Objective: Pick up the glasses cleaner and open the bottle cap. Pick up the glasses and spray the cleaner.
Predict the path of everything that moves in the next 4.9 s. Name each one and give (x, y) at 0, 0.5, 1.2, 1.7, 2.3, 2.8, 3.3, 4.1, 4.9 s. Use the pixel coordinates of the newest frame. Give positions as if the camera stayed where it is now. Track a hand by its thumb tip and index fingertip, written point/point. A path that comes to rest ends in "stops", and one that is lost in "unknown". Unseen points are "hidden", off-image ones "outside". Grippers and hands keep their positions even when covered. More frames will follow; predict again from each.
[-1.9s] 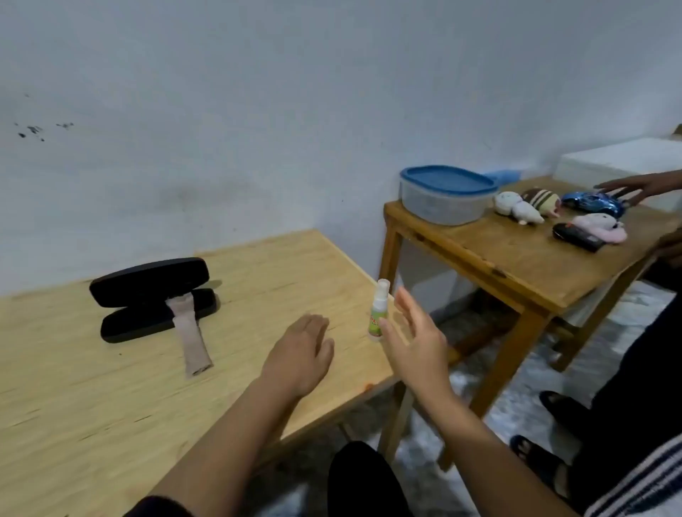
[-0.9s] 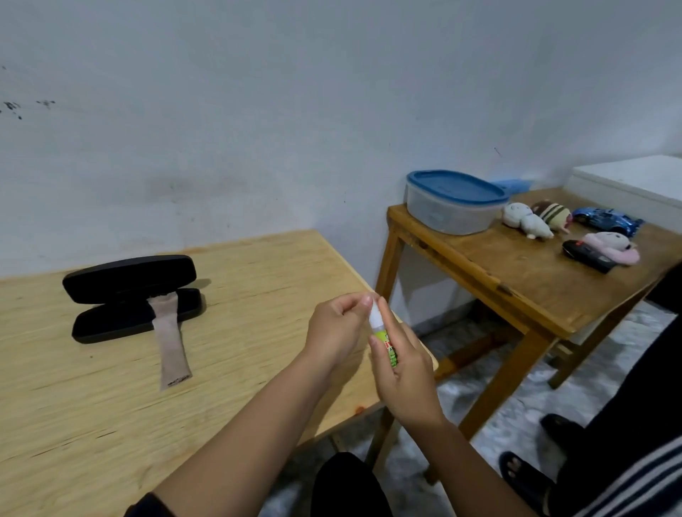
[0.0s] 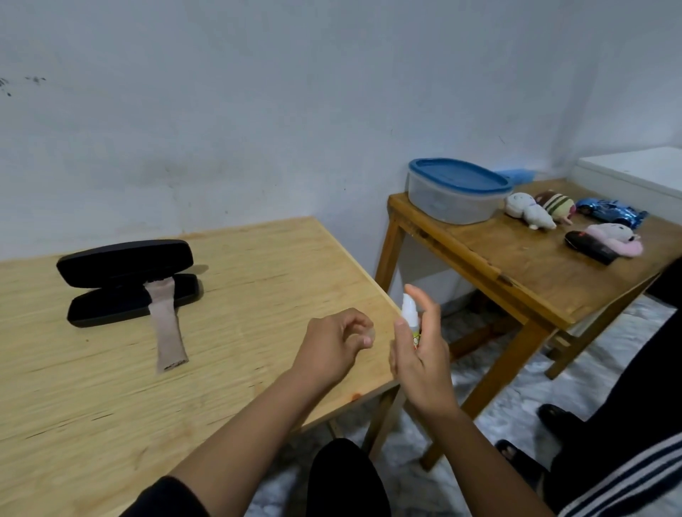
small white spray bottle with green label: (411, 323) (394, 317) (246, 271) outside outside outside outside outside outside
left hand: (373, 338)/(375, 328) (372, 340)/(372, 318) (196, 269)/(177, 266) outside outside outside outside outside outside
right hand: (394, 316)/(399, 285) (380, 312)/(386, 283) (226, 269)/(221, 233) outside outside outside outside outside outside

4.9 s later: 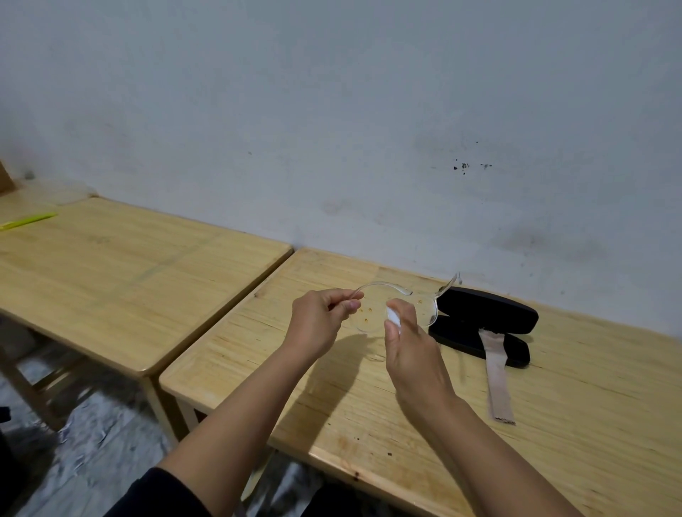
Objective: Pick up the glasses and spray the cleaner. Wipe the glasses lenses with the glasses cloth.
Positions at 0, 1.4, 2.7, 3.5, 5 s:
small white spray bottle with green label: (394, 323) (571, 380) outside outside outside
clear-framed glasses: (416, 301) (453, 294) (604, 375) (481, 327) (408, 330)
left hand: (356, 298)/(362, 294) (411, 288)/(418, 280) (555, 352)/(562, 347) (440, 313)/(447, 309) (372, 318)/(378, 314)
right hand: (385, 320)/(384, 302) (570, 350)/(581, 326) outside (567, 383)/(576, 356) (490, 381)/(475, 371)

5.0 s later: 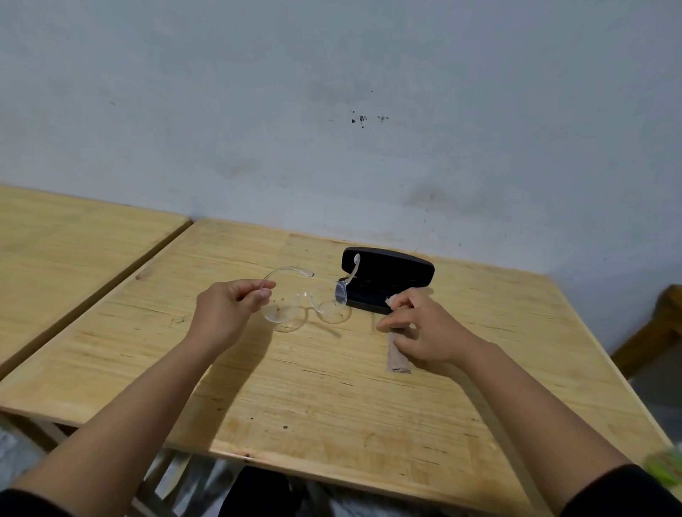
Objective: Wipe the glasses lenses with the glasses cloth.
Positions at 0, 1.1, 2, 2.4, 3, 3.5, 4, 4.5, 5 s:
clear-framed glasses: (308, 297) (349, 316) (343, 316) (342, 310) (342, 304) (355, 311) (360, 313) (359, 313) (339, 324)
beige glasses cloth: (397, 339) (364, 312) (360, 311) (363, 312) (364, 298) (378, 309) (382, 311) (379, 314) (357, 336)
left hand: (268, 289)/(275, 284) (310, 308)/(318, 301) (304, 304)/(313, 301) (303, 302)/(314, 298) (303, 299)/(314, 297) (314, 307)/(326, 304) (320, 308)/(332, 306) (317, 303)/(330, 302) (305, 302)/(316, 303)
right hand: (392, 336)/(379, 329) (379, 314)/(367, 307) (359, 310)/(357, 305) (357, 308)/(353, 298) (359, 305)/(356, 286) (380, 307)/(385, 297) (385, 309)/(389, 300) (385, 305)/(387, 293) (357, 323)/(350, 315)

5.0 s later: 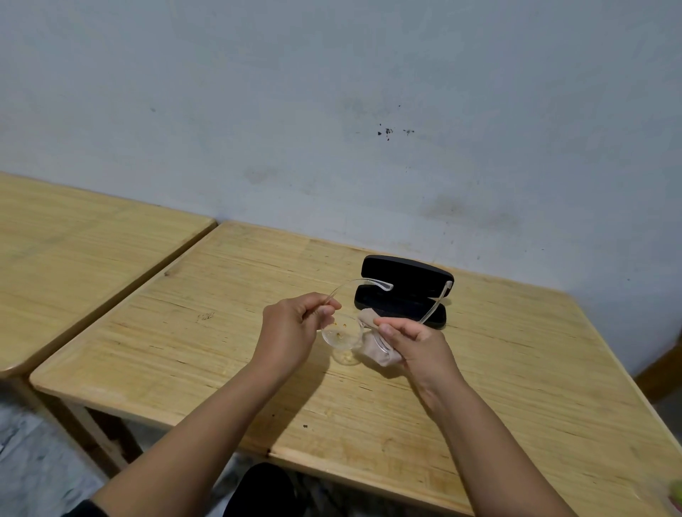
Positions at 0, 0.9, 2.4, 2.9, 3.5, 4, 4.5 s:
clear-framed glasses: (360, 328) (355, 308) (371, 320) (349, 316) (384, 309) (366, 307) (386, 309)
beige glasses cloth: (376, 341) (378, 322) (392, 314) (362, 330) (411, 299) (377, 339) (413, 294)
left hand: (328, 305)/(339, 306) (311, 298)/(322, 294) (329, 311)/(342, 309) (311, 295)/(325, 295) (330, 310)/(348, 320) (315, 291)/(329, 298) (328, 307)/(348, 314)
right hand: (377, 329)/(371, 321) (379, 303)/(369, 294) (395, 308)/(399, 298) (372, 326)/(361, 318) (422, 305)/(422, 290) (388, 326)/(380, 325) (424, 297)/(425, 281)

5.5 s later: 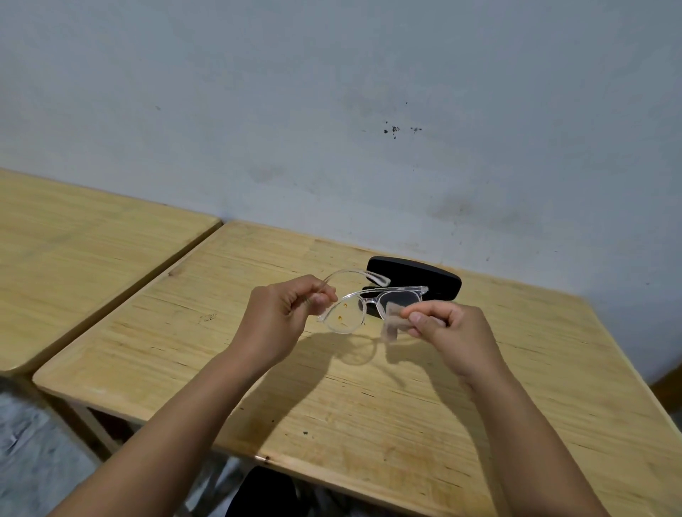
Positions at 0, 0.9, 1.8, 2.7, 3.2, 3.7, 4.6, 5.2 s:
clear-framed glasses: (371, 301) (378, 317) (385, 310) (389, 318) (404, 310) (398, 310) (406, 306) (396, 309)
beige glasses cloth: (397, 321) (389, 338) (363, 321) (342, 351) (381, 324) (385, 335) (371, 313) (354, 341)
left hand: (319, 294)/(335, 302) (331, 305)/(343, 308) (344, 309)/(358, 309) (338, 314)/(354, 312) (364, 325)/(381, 319) (351, 309)/(364, 308) (359, 321)/(371, 309) (344, 314)/(357, 310)
right hand: (411, 314)/(400, 312) (404, 332)/(394, 329) (369, 324)/(368, 314) (351, 344)/(340, 338) (382, 319)/(382, 303) (363, 322)/(356, 314) (377, 316)/(363, 323) (359, 331)/(352, 335)

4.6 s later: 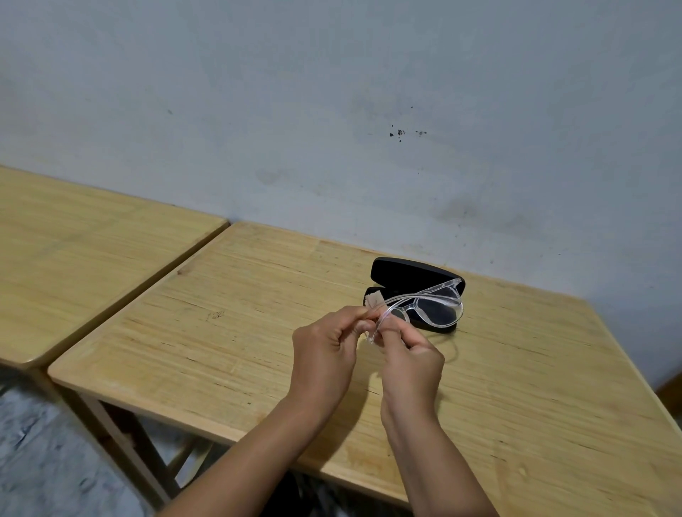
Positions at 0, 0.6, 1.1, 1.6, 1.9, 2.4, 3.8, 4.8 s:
clear-framed glasses: (410, 305) (400, 308) (417, 300) (406, 310) (397, 314) (410, 302) (214, 305) (217, 308)
beige glasses cloth: (376, 311) (360, 338) (392, 311) (372, 339) (354, 344) (386, 315) (321, 356) (345, 341)
left hand: (364, 319)/(376, 307) (349, 312)/(362, 308) (375, 325)/(390, 319) (355, 316)/(373, 308) (343, 314)/(363, 309) (372, 331)/(385, 321) (170, 328)/(182, 303) (327, 338)/(328, 313)
right hand: (382, 314)/(368, 321) (364, 328)/(357, 332) (405, 314)/(401, 306) (371, 323)/(364, 323) (357, 330)/(351, 332) (400, 318)/(395, 311) (335, 354)/(329, 354) (362, 336)/(352, 338)

